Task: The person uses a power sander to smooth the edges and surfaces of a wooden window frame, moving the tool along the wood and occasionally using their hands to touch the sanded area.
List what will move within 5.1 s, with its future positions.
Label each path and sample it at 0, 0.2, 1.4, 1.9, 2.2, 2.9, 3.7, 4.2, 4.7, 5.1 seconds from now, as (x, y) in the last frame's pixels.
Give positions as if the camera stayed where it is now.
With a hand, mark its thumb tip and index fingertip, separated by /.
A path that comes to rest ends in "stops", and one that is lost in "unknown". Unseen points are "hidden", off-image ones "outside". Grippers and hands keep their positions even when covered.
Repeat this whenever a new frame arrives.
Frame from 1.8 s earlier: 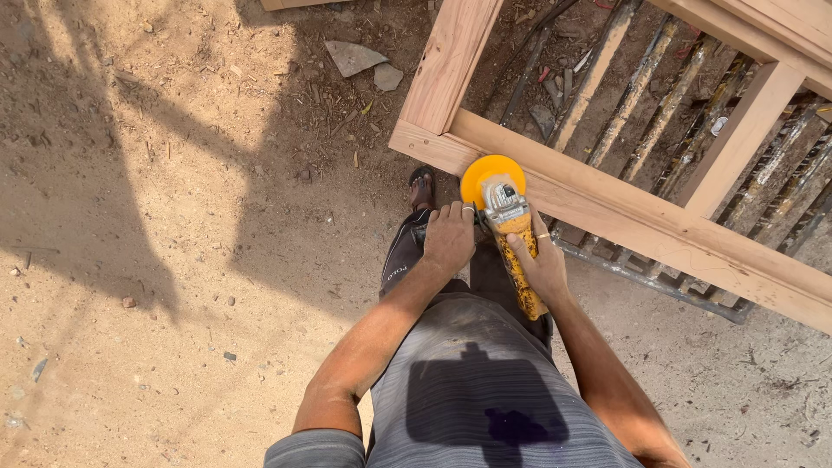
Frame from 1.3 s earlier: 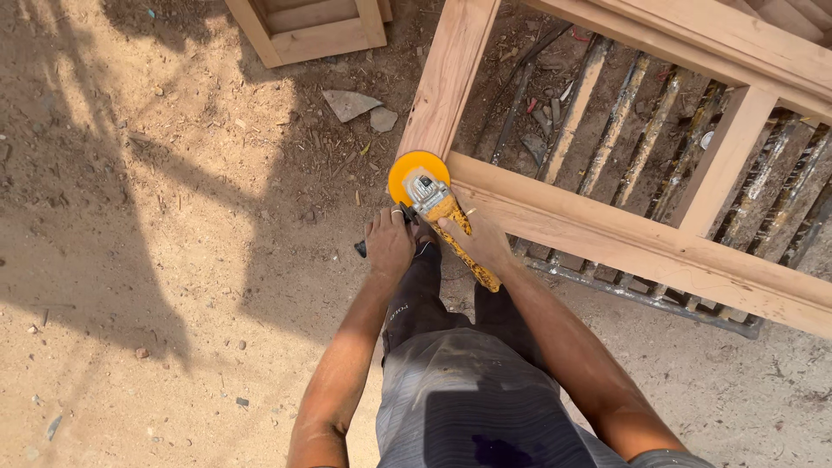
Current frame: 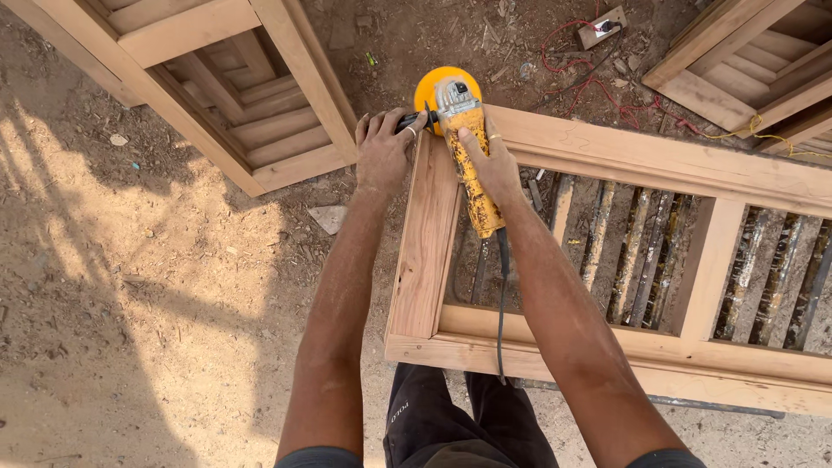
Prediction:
yellow corded power sander: (467, 140) (477, 152) (566, 160) (438, 130) (449, 153) (460, 204) (422, 276) (403, 359) (392, 386) (423, 303)
left hand: (412, 143)/(423, 121) (424, 154)/(437, 130) (523, 141)/(548, 123) (382, 139)/(393, 114) (395, 168)/(404, 146) (407, 223)/(416, 199) (381, 304)/(380, 282) (371, 386)/(365, 365) (370, 407)/(353, 395) (385, 328)/(377, 305)
right hand: (462, 138)/(489, 119) (477, 149)/(502, 130) (578, 153)/(579, 137) (436, 125)/(452, 97) (447, 151)/(468, 121) (461, 205)/(475, 168) (425, 288)/(433, 244) (405, 383)/(405, 333) (396, 418)/(394, 367) (422, 318)/(432, 272)

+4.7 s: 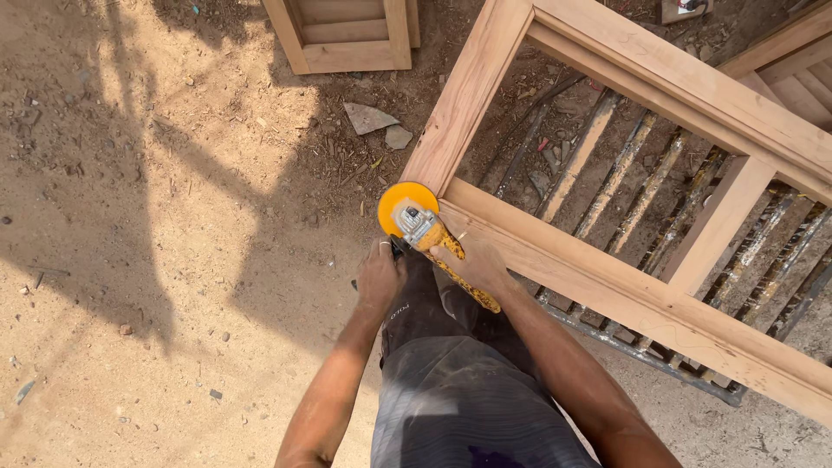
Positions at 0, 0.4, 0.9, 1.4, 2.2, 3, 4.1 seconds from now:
yellow corded power sander: (433, 238) (492, 168) (562, 76) (592, 64) (694, 142) (587, 32) (493, 167)
left hand: (401, 259)/(389, 243) (445, 184)/(448, 158) (510, 70)/(528, 49) (539, 54)/(557, 31) (667, 110)/(691, 101) (536, 17)/outside (441, 183)/(448, 160)
right hand: (435, 251)/(445, 214) (492, 171)/(510, 144) (567, 70)/(589, 63) (599, 47)/(617, 36) (716, 134)/(712, 128) (598, 10)/(609, 5) (494, 171)/(511, 145)

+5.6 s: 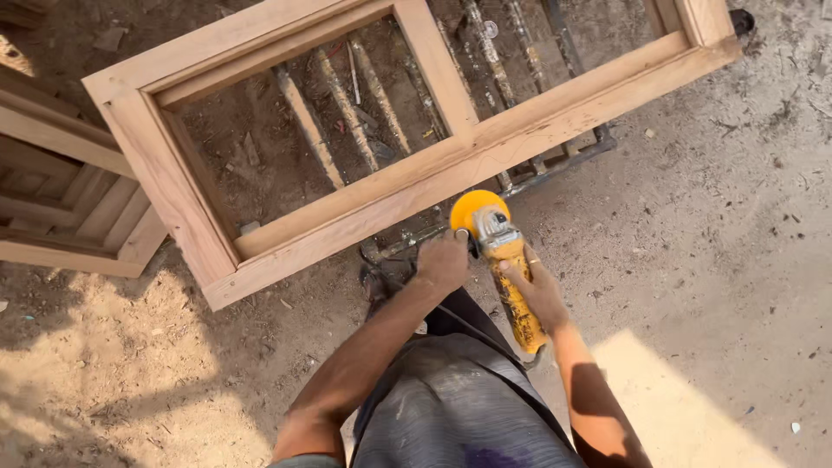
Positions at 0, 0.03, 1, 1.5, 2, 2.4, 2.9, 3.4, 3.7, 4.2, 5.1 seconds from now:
yellow corded power sander: (504, 260) (496, 261) (567, 160) (729, 170) outside (781, 101) (759, 80) (755, 83) outside outside outside
left hand: (468, 273)/(457, 241) (459, 271)/(448, 244) (361, 284)/(352, 295) (524, 254)/(499, 255) (754, 102)/(743, 88) (760, 74)/(766, 59) (709, 74)/(733, 59) (703, 74)/(733, 64) outside outside outside
right hand: (501, 265)/(514, 235) (491, 272)/(508, 235) (575, 158)/(552, 157) (731, 174)/(725, 163) (826, 129)/outside (751, 123)/(781, 102) (759, 79)/(773, 68) (766, 78)/(770, 76) outside outside outside

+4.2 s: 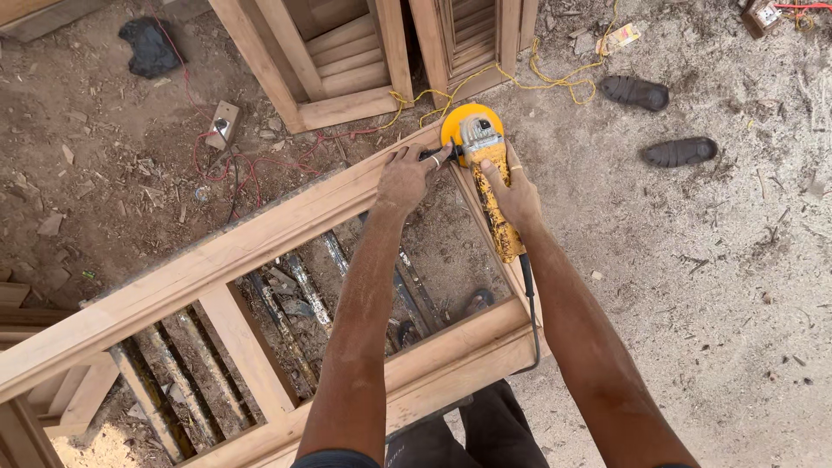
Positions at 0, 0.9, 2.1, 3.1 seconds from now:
yellow corded power sander: (487, 172) (498, 181) (548, 337) (560, 428)
left hand: (434, 173)/(452, 147) (440, 178)/(460, 156) (489, 325)/(517, 307) (506, 407)/(536, 398)
right hand: (484, 163)/(512, 138) (494, 174)/(522, 151) (552, 345)/(578, 320) (561, 434)/(583, 408)

